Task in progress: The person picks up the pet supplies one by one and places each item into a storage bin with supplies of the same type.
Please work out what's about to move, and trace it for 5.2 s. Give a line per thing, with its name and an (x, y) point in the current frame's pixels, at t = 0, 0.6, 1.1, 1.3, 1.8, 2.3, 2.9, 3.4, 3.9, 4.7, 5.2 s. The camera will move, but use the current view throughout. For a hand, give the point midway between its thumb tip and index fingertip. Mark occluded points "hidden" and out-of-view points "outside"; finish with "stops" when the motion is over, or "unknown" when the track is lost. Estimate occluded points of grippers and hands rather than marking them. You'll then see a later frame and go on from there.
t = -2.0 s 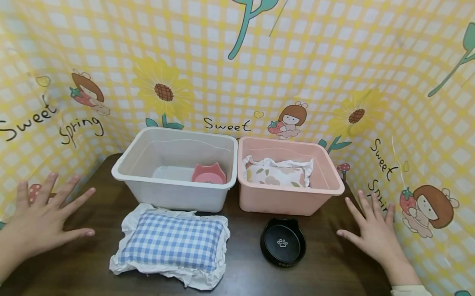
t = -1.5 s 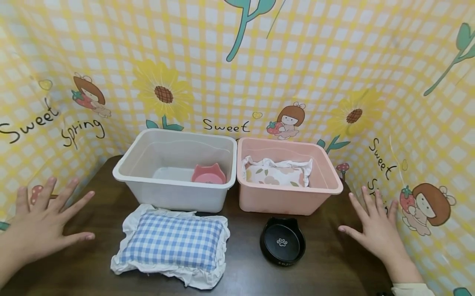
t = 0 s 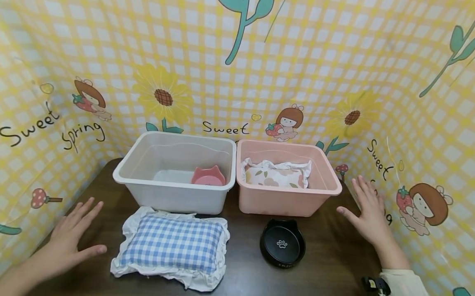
blue gingham pillow with white ruffle: (174, 244) (174, 244) (174, 244) (174, 244) (176, 244) (175, 244) (179, 244) (181, 240) (188, 236) (201, 223) (213, 206)
left hand: (100, 223) (110, 229) (123, 237) (126, 240) (131, 244) (132, 251) (135, 250) (136, 245) (140, 241) (152, 225) (158, 207)
right hand: (335, 192) (334, 185) (329, 183) (328, 183) (325, 184) stops

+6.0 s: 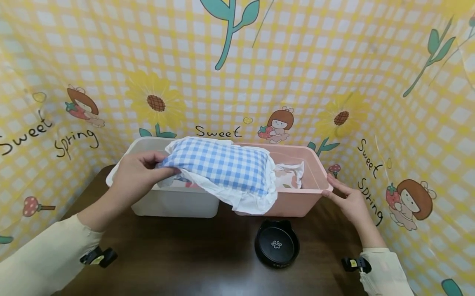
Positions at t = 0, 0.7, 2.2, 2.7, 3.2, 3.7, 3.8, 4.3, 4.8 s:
blue gingham pillow with white ruffle: (220, 166) (240, 151) (271, 152) (278, 156) (280, 167) (276, 171) stops
left hand: (170, 168) (197, 149) (240, 146) (252, 154) (256, 165) (248, 174) (246, 174) (244, 173) (251, 195)

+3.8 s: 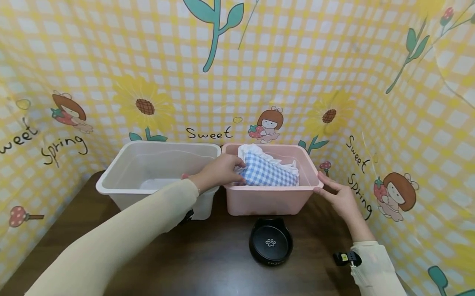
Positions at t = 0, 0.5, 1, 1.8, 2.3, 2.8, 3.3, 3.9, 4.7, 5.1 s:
black paw-print pet bowl: (270, 243) (270, 243) (270, 243) (270, 243) (270, 243) (270, 242) (263, 246) (258, 240) (229, 197) (214, 184)
left hand: (238, 174) (236, 174) (243, 194) (250, 220) (251, 221) (251, 223) (248, 222) (246, 213) (222, 173) (209, 161)

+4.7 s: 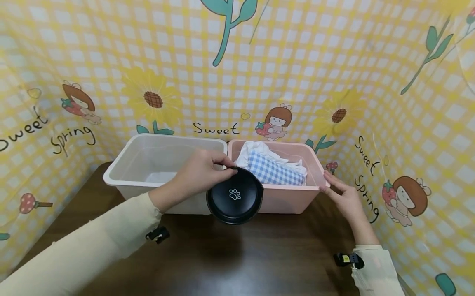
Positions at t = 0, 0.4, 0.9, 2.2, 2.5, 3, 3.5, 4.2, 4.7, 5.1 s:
black paw-print pet bowl: (235, 195) (220, 181) (201, 169) (165, 157) (161, 161) (160, 170) (156, 176) stops
left hand: (229, 170) (216, 157) (196, 145) (161, 138) (157, 144) (155, 153) (151, 159) (151, 162) (148, 160) (152, 154)

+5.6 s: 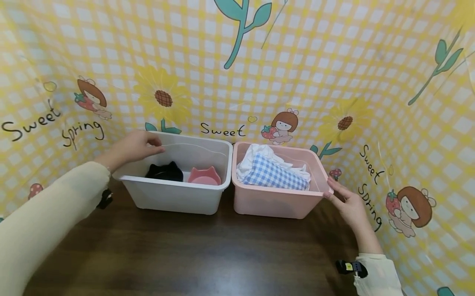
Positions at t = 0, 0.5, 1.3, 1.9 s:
left hand: (158, 149) (148, 151) (129, 167) (117, 178)

